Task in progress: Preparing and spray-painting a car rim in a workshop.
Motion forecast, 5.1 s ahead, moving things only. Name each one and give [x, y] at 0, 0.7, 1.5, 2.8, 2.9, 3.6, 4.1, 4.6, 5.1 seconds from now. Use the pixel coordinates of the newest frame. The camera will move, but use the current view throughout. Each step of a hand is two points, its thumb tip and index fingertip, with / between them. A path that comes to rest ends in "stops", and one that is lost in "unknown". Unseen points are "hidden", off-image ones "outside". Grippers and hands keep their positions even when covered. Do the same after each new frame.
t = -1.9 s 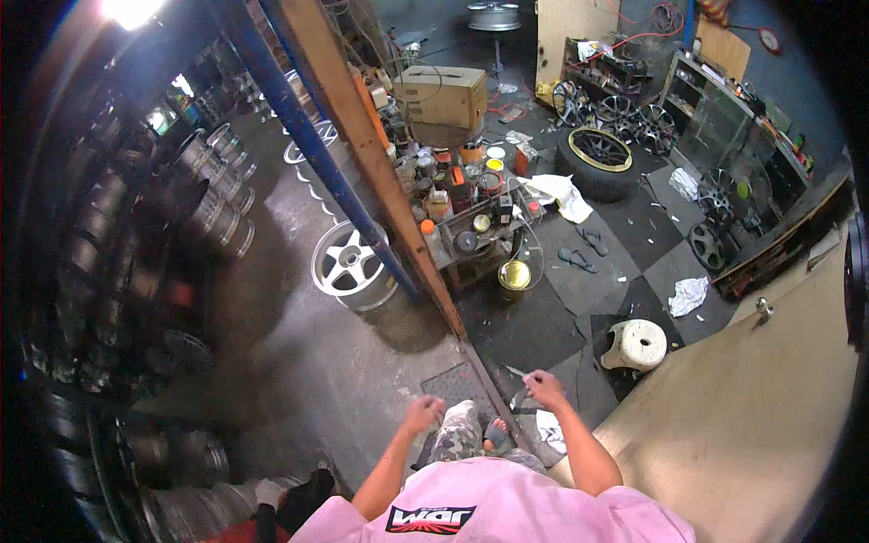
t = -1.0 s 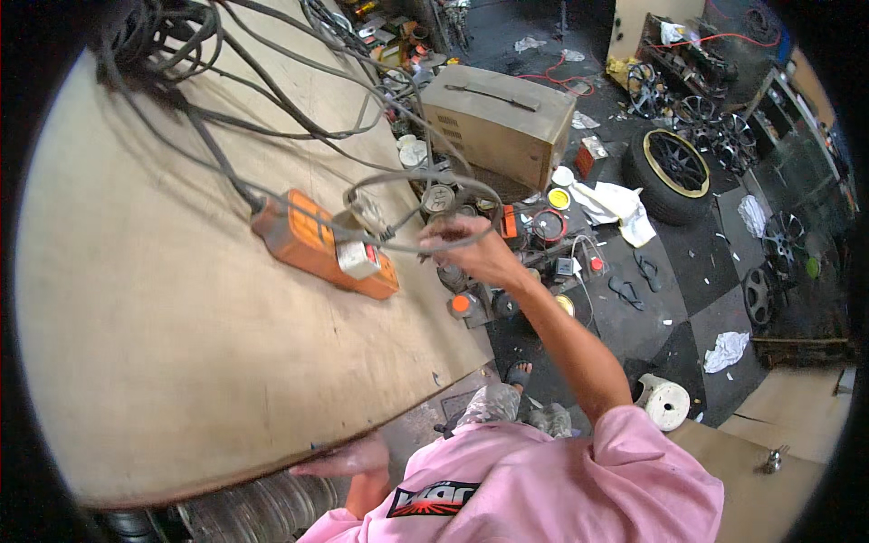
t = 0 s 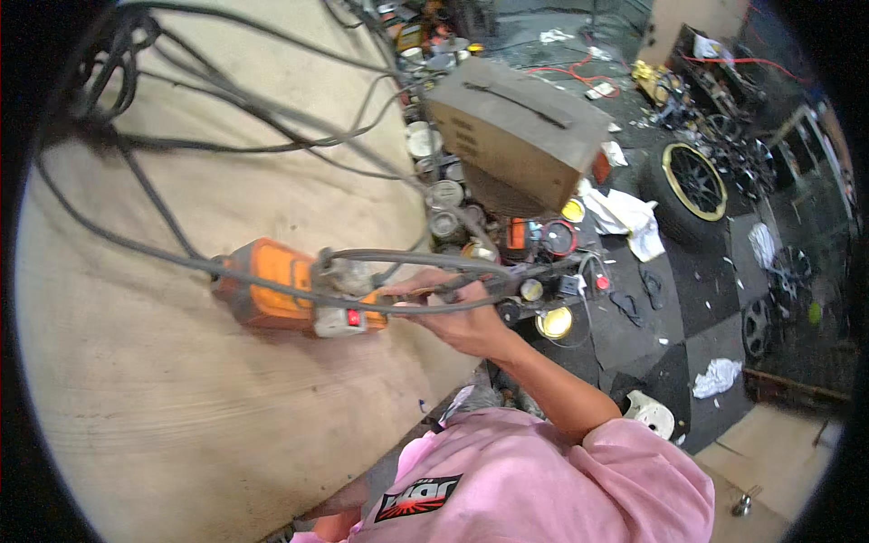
grey power cord with plug: [405, 295] [418, 280] [418, 280] hidden hidden hidden hidden hidden hidden
white masking paper with yellow tape: [622, 217] [622, 217] [622, 217] [666, 177] [695, 144] [689, 78] [601, 28] [576, 23] [585, 9]
white masking paper with yellow tape: hidden hidden hidden hidden hidden hidden [696, 61] [659, 45] [626, 44]
right hand: [401, 314]/[394, 292] [555, 228]/[569, 189] [712, 337]/[710, 334] [735, 230]/[733, 236] [740, 180]/[737, 179] [705, 73]/[703, 69] [695, 39]/[695, 38] [657, 16]/[656, 16] [632, 18]/[634, 14]

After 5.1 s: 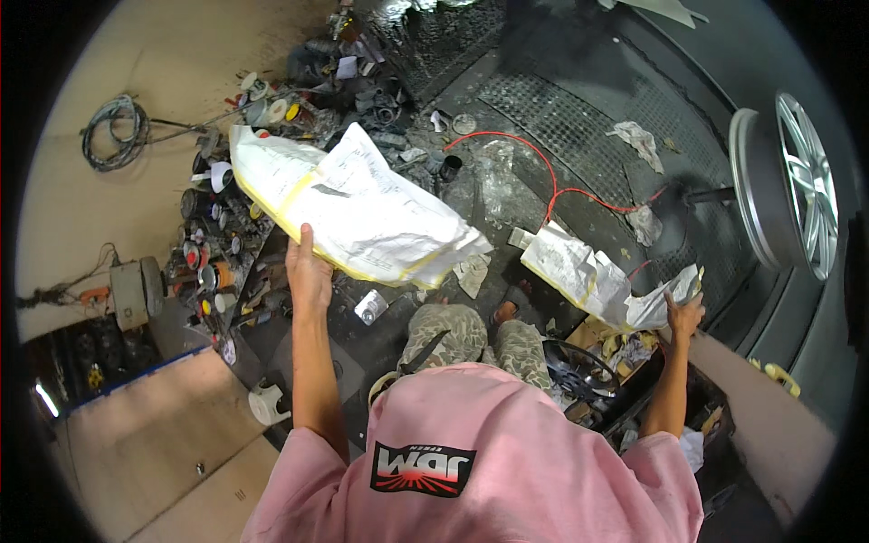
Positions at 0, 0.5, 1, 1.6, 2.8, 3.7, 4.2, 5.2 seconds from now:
white masking paper with yellow tape: [350, 210] [394, 251] [454, 282] [421, 329] [415, 302] [416, 352] [449, 348] [427, 358]
white masking paper with yellow tape: [597, 282] hidden hidden hidden hidden [484, 204] stops
torn white masking paper piece: hidden hidden hidden hidden [424, 370] [475, 405] stops
left hand: [306, 225]/[316, 215] [328, 277]/[332, 272] [441, 316]/[425, 304] [419, 366]/[422, 362] [440, 361]/[433, 364] [419, 386]/[418, 382] [468, 394]/[458, 388] [437, 380]/[445, 377]
right hand: [668, 289]/[692, 290] [472, 247]/[488, 237] [441, 281]/[428, 266] [345, 269]/[342, 260] [391, 298]/[398, 291] [377, 335]/[367, 335] [411, 318]/[416, 320] [411, 367]/[405, 361]

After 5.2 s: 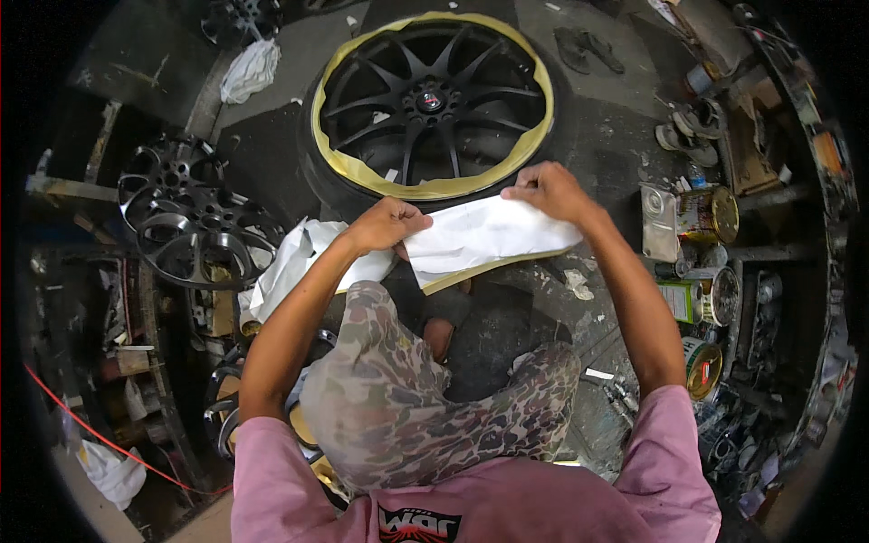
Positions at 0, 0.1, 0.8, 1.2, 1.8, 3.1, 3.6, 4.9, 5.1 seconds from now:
white masking paper with yellow tape: [489, 238] [486, 229] [490, 228] [487, 217] [490, 218] [490, 218] [487, 220] [518, 205] [518, 205]
left hand: [434, 220]/[424, 237] [430, 217]/[423, 235] [455, 250]/[466, 213] [464, 254]/[462, 215] [467, 252]/[470, 211] [467, 272]/[466, 215] [459, 268]/[465, 217] [573, 275]/[559, 261] [573, 322]/[570, 308]
right hand: [505, 197]/[523, 197] [505, 190]/[523, 186] [508, 197]/[528, 196] [531, 240]/[522, 182] [553, 208]/[528, 184] [534, 222]/[508, 194] [508, 237]/[500, 197] [620, 439]/[617, 439] [652, 444]/[651, 446]

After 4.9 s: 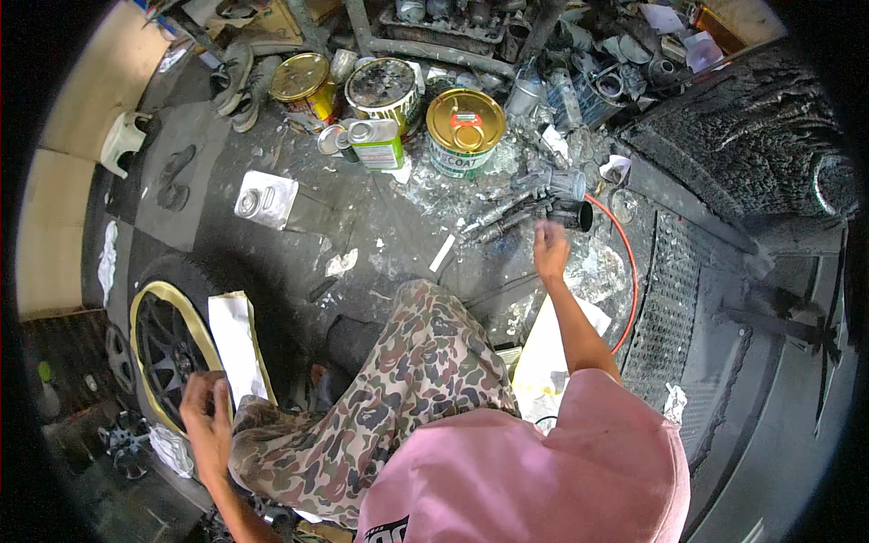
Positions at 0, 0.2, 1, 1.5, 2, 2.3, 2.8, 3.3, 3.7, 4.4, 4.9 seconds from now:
spray gun with grey cup: [546, 185] [546, 185] [557, 156] [585, 184] [425, 274] [413, 269] [407, 266] [516, 244] [552, 175] [554, 159] [552, 157]
left hand: [218, 382]/[219, 381] [268, 367]/[265, 360] [336, 351]/[331, 344] [546, 301]/[533, 270] [453, 303]/[449, 296] [439, 293]/[440, 288] [435, 286]/[433, 281] [503, 304]/[494, 268] [493, 294]/[481, 269] [431, 303]/[438, 305] [435, 298]/[440, 304]
right hand: [538, 229]/[539, 230] [564, 183]/[568, 182] [576, 156]/[576, 139] [594, 259]/[600, 247] [495, 357]/[502, 328] [506, 363]/[507, 351] [520, 357]/[524, 352] [496, 278]/[508, 259] [531, 176]/[533, 183] [535, 148]/[544, 161] [538, 208]/[543, 214]

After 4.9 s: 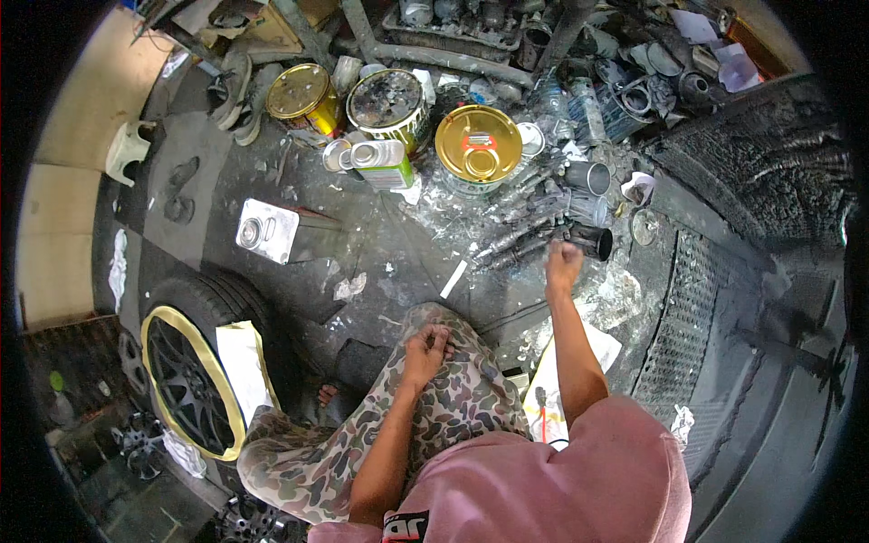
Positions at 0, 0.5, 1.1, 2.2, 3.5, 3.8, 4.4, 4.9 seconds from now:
spray gun with black cup: [576, 240] [577, 267] [553, 332] [297, 360] [210, 355] [207, 359] [373, 255] [470, 242]
red air hose: [545, 421] [545, 421] [545, 421] [582, 407] [571, 532] [447, 511] [596, 457] [602, 321]
left hand: [445, 330]/[450, 334] [479, 343]/[476, 333] [510, 345]/[512, 322] [353, 362]/[367, 370] [253, 379]/[303, 358] [245, 389]/[291, 370] [407, 310]/[424, 313] [490, 268]/[480, 271]
right hand: [556, 232]/[560, 237] [546, 254]/[556, 255] [512, 350]/[532, 329] [511, 364]/[527, 354] [407, 422]/[413, 398] [391, 422]/[385, 416] [445, 356]/[459, 335] [508, 305]/[515, 281]

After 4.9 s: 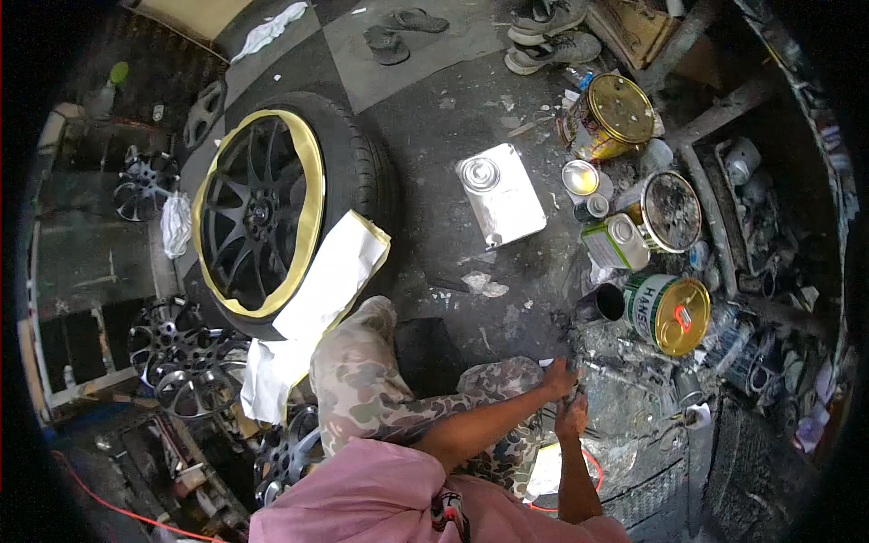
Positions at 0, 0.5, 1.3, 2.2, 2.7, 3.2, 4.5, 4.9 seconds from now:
spray gun with black cup: [581, 333] [594, 344] [600, 323] stops
red air hose: [595, 468] [618, 489] stops
small can of black paint: hidden hidden hidden hidden hidden hidden [583, 454] [581, 428]
black paint can lid: hidden hidden hidden hidden hidden hidden [595, 454] [607, 400]
right hand: [558, 400]/[579, 390] [675, 315]/[673, 320] [671, 282]/[671, 289] [673, 282]/[673, 289] [676, 280]/[676, 288] [682, 272]/[684, 290] [555, 456]/[612, 447] [554, 431]/[610, 424]

